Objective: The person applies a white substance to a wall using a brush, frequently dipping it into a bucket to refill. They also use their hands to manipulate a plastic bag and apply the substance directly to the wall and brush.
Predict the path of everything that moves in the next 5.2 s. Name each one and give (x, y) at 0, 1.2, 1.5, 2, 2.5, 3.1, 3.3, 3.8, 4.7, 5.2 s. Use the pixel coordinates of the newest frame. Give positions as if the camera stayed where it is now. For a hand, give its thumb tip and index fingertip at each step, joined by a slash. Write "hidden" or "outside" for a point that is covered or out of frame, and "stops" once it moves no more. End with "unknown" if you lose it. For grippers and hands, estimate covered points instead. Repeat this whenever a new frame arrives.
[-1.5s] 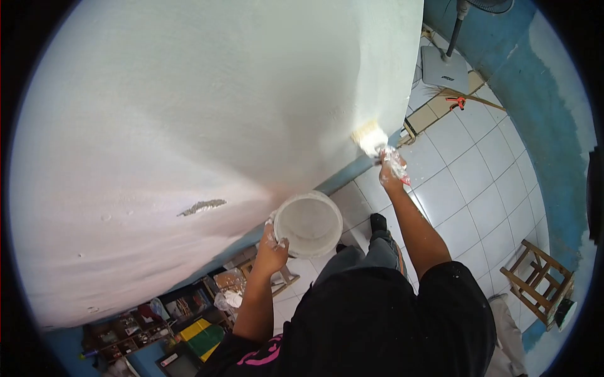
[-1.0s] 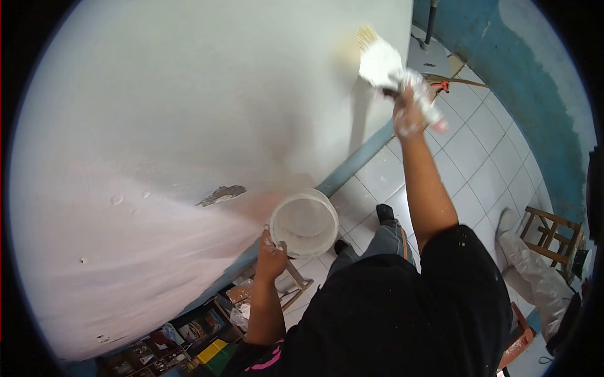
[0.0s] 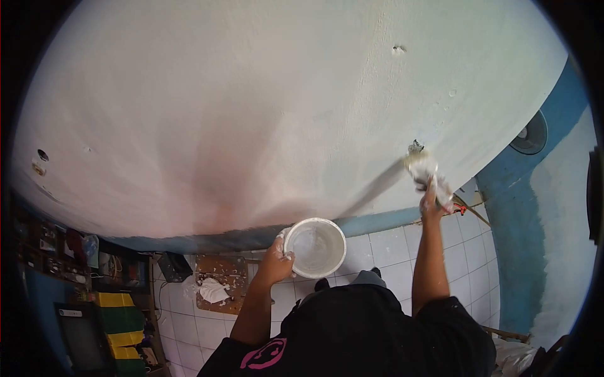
small white paint bucket: (314, 248) (334, 224) (343, 223) (307, 261) (242, 295) (219, 276) (211, 269) stops
wide paintbrush with red-tipped handle: (428, 175) (396, 159) (385, 230) (308, 262) (240, 291) (219, 274) (213, 270) (207, 265) stops
plastic bag of white paint: (212, 290) (212, 290) (212, 290) (212, 290) (212, 290) (212, 290) (212, 290) (212, 290) (202, 297) (204, 303)
left hand: (293, 253)/(289, 235) (305, 229)/(303, 209) (315, 229)/(313, 208) (284, 264)/(284, 247) (225, 300)/(225, 289) (206, 279)/(206, 268) (197, 271)/(198, 260) (198, 271)/(201, 267) (199, 306)/(204, 299) (207, 301)/(215, 302)
right hand: (429, 178)/(432, 172) (406, 181)/(405, 170) (397, 238)/(391, 227) (314, 268)/(306, 263) (235, 299)/(238, 286) (213, 278)/(216, 269) (208, 274)/(212, 269) (225, 291)/(229, 293) (197, 301)/(193, 293) (199, 273)/(199, 272)

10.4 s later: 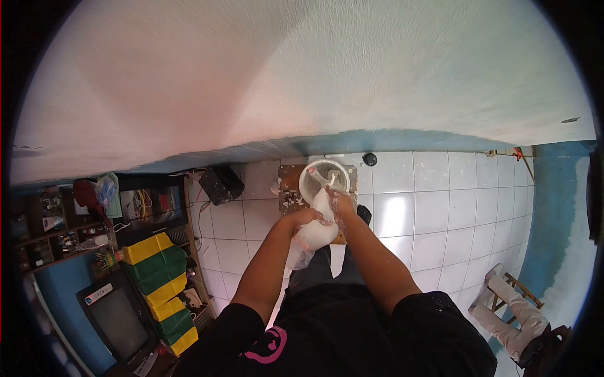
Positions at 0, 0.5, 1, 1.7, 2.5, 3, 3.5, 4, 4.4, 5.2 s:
small white paint bucket: (325, 182) (325, 182) (325, 182) (325, 182) (325, 182) (325, 182) (324, 184) (333, 184) (364, 189) (402, 251)
wide paintbrush with red-tipped handle: (321, 178) (321, 178) (321, 178) (321, 178) (321, 178) (321, 178) (321, 178) (321, 178) (352, 181) (427, 246)
plastic bag of white paint: (316, 229) (318, 229) (320, 231) (322, 232) (313, 250) (303, 230) (310, 232) stops
left hand: (327, 223)/(327, 223) (329, 223)/(329, 224) (330, 228)/(330, 225) (332, 230)/(333, 229) (316, 237)/(321, 238) (302, 220)/(298, 215) (310, 201)/(301, 194) (317, 196)/(312, 182) (343, 206)/(329, 185) (377, 263)/(366, 229)
right hand: (323, 190)/(323, 192) (326, 190)/(325, 189) (326, 183)/(324, 187) (328, 174)/(325, 177) (314, 209)/(314, 213) (312, 218)/(318, 216) (323, 221)/(327, 222) (335, 218)/(339, 216) (350, 199)/(362, 189) (430, 286)/(433, 274)

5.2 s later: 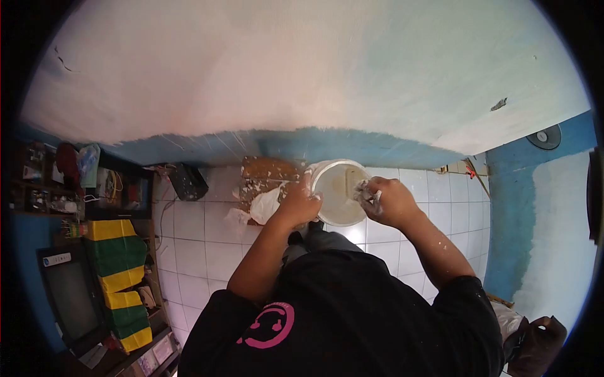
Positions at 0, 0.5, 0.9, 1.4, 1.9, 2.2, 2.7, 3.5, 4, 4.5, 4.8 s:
small white paint bucket: (340, 192) (365, 209) (419, 184) (435, 145) (409, 132) (368, 121) (336, 148) (365, 143) (337, 151) (300, 168) (327, 158)
wide paintbrush with red-tipped handle: (362, 191) (365, 201) (400, 181) (453, 136) (432, 105) (459, 50) (449, 42) (423, 13) (458, 12) (397, 76) (466, 55)
left hand: (317, 194)/(308, 170) (347, 209)/(338, 182) (406, 183)/(399, 160) (425, 141)/(409, 122) (393, 129)/(377, 109) (347, 121)/(333, 101) (310, 142)/(304, 124) (345, 140)/(337, 125) (313, 152)/(305, 134) (278, 170)/(278, 150) (303, 161)/(301, 144)
right hand: (362, 201)/(364, 192) (376, 215)/(376, 205) (420, 191)/(420, 184) (496, 144)/(487, 134) (482, 112)/(472, 105) (489, 63)/(491, 50) (466, 58)/(456, 31) (442, 41)/(434, 18) (458, 27)/(451, 8) (412, 88)/(399, 72) (465, 81)/(462, 68)

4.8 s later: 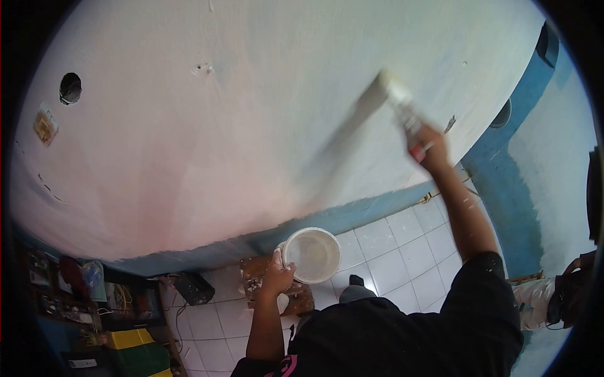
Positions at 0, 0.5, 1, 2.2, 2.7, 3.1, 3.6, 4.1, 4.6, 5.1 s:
small white paint bucket: (311, 255) (372, 218) (396, 207) (396, 201) (434, 178) (449, 171) (450, 169) (447, 170) (443, 170) (435, 166)
wide paintbrush with red-tipped handle: (404, 109) (468, 48) (479, 59) (470, 46) (486, 99) (485, 87) (518, 48) (509, 57) (472, 116) (471, 96)
left hand: (291, 265)/(286, 249) (356, 225)/(346, 209) (383, 214)/(369, 201) (381, 204)/(370, 190) (425, 179)/(415, 167) (441, 172)/(430, 160) (445, 171)/(432, 160) (440, 172)/(428, 160) (436, 172)/(424, 161) (427, 168)/(415, 157)
right hand: (408, 146)/(402, 137) (464, 77)/(461, 60) (474, 86)/(479, 67) (474, 65)/(468, 56) (489, 103)/(488, 95) (488, 105)/(487, 98) (505, 63)/(510, 58) (510, 69)/(510, 64) (478, 129)/(475, 123) (476, 117)/(474, 109)

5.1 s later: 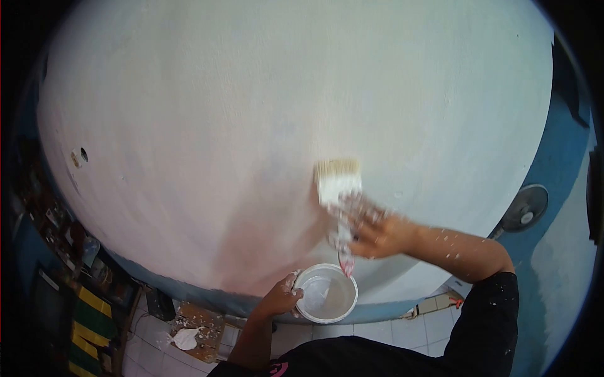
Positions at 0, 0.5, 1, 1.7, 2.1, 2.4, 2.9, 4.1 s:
small white paint bucket: (325, 293) (277, 305) (263, 319) (294, 311) (330, 308) (340, 304) (338, 304) (271, 311)
wide paintbrush with red-tipped handle: (341, 206) (384, 82) (365, 200) (438, 136) (377, 253) (489, 120) (462, 160) (322, 239)
left hand: (300, 292)/(299, 276) (254, 300)/(261, 283) (241, 311)/(248, 294) (270, 305)/(279, 288) (307, 305)/(311, 288) (316, 304)/(317, 284) (314, 303)/(316, 282) (247, 307)/(252, 290)
right hand: (351, 243)/(337, 231) (380, 128)/(358, 111) (366, 221)/(350, 209) (424, 169)/(410, 150) (383, 266)/(374, 260) (461, 160)/(461, 141) (461, 176)/(450, 167) (338, 253)/(318, 244)

